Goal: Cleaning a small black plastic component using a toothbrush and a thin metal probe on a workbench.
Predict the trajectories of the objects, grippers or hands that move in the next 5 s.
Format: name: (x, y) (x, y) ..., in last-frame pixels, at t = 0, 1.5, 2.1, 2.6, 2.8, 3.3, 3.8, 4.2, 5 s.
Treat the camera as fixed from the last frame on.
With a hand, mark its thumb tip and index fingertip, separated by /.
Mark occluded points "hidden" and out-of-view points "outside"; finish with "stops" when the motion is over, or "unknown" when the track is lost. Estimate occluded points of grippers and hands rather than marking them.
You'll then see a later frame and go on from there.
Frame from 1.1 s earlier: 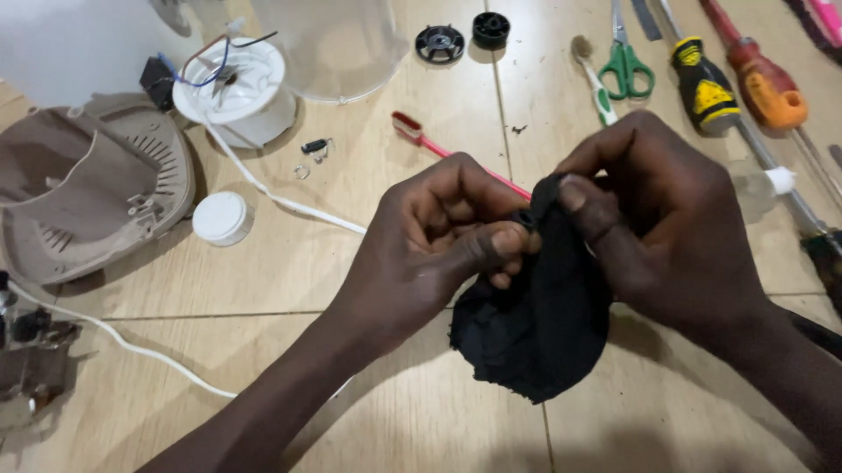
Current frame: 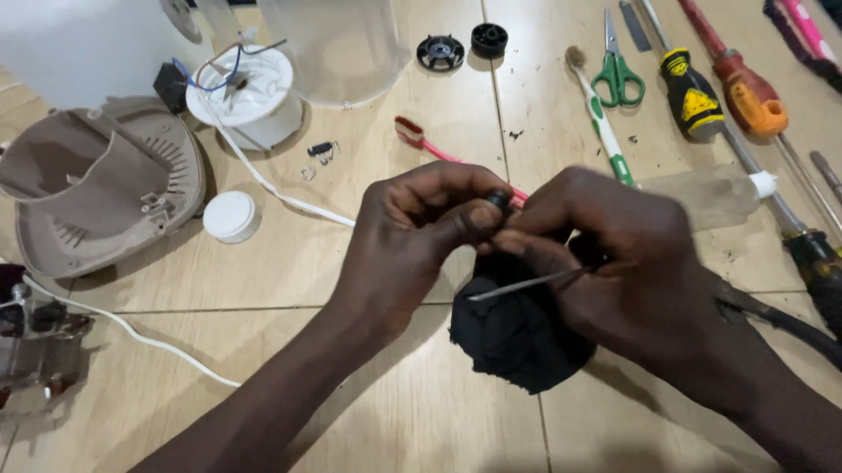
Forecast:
black cloth: (516, 326) (527, 310) (527, 298) (521, 308) (520, 315) (532, 307) (534, 328) (530, 308) (503, 323)
small black plastic component: (497, 202) (519, 221) (515, 197) (516, 207) (518, 222) (512, 212) (514, 213) (515, 214) (452, 126)
thin metal probe: (529, 284) (729, 121) (716, 94) (658, 150) (665, 137) (656, 119) (567, 182) (592, 126) (527, 221)
left hand: (499, 210)/(504, 191) (521, 225)/(520, 206) (508, 206)/(514, 178) (511, 223)/(514, 198) (521, 236)/(512, 226) (508, 221)/(450, 216) (492, 261)/(489, 231) (507, 230)/(472, 202) (470, 137)/(465, 100)
right hand: (498, 239)/(517, 240) (543, 229)/(564, 229) (566, 195)/(559, 176) (533, 229)/(538, 206) (532, 224)/(538, 217) (564, 205)/(551, 195) (519, 229)/(529, 224) (551, 212)/(560, 200) (504, 279)/(526, 280)

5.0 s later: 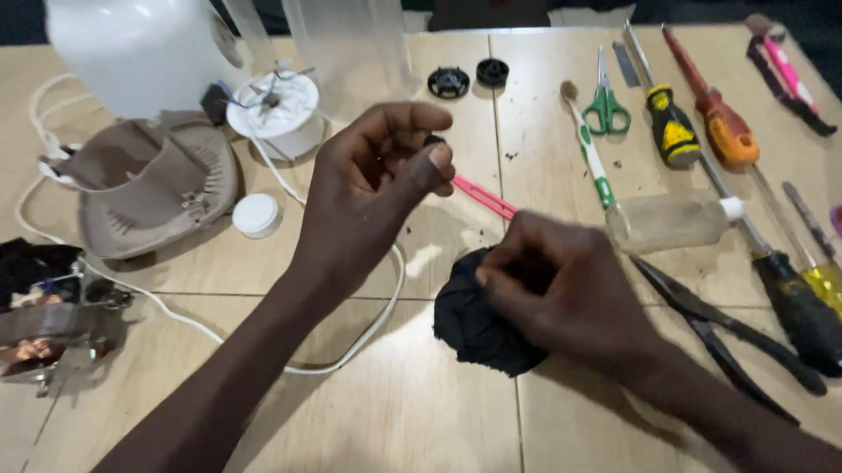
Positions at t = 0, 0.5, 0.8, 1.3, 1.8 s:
black cloth: (479, 315) (485, 326) (491, 323) (488, 325) (486, 332)
thin metal probe: (502, 227) (473, 270) (472, 270) (477, 268) (474, 275)
left hand: (445, 152)/(447, 124) (480, 53)/(486, 46) (447, 80)/(460, 65) (449, 61)/(464, 68) (238, 270)/(243, 211)
right hand: (483, 277)/(500, 278) (483, 293)/(502, 294) (490, 293)/(507, 292) (485, 292)/(500, 286) (473, 301)/(492, 301)

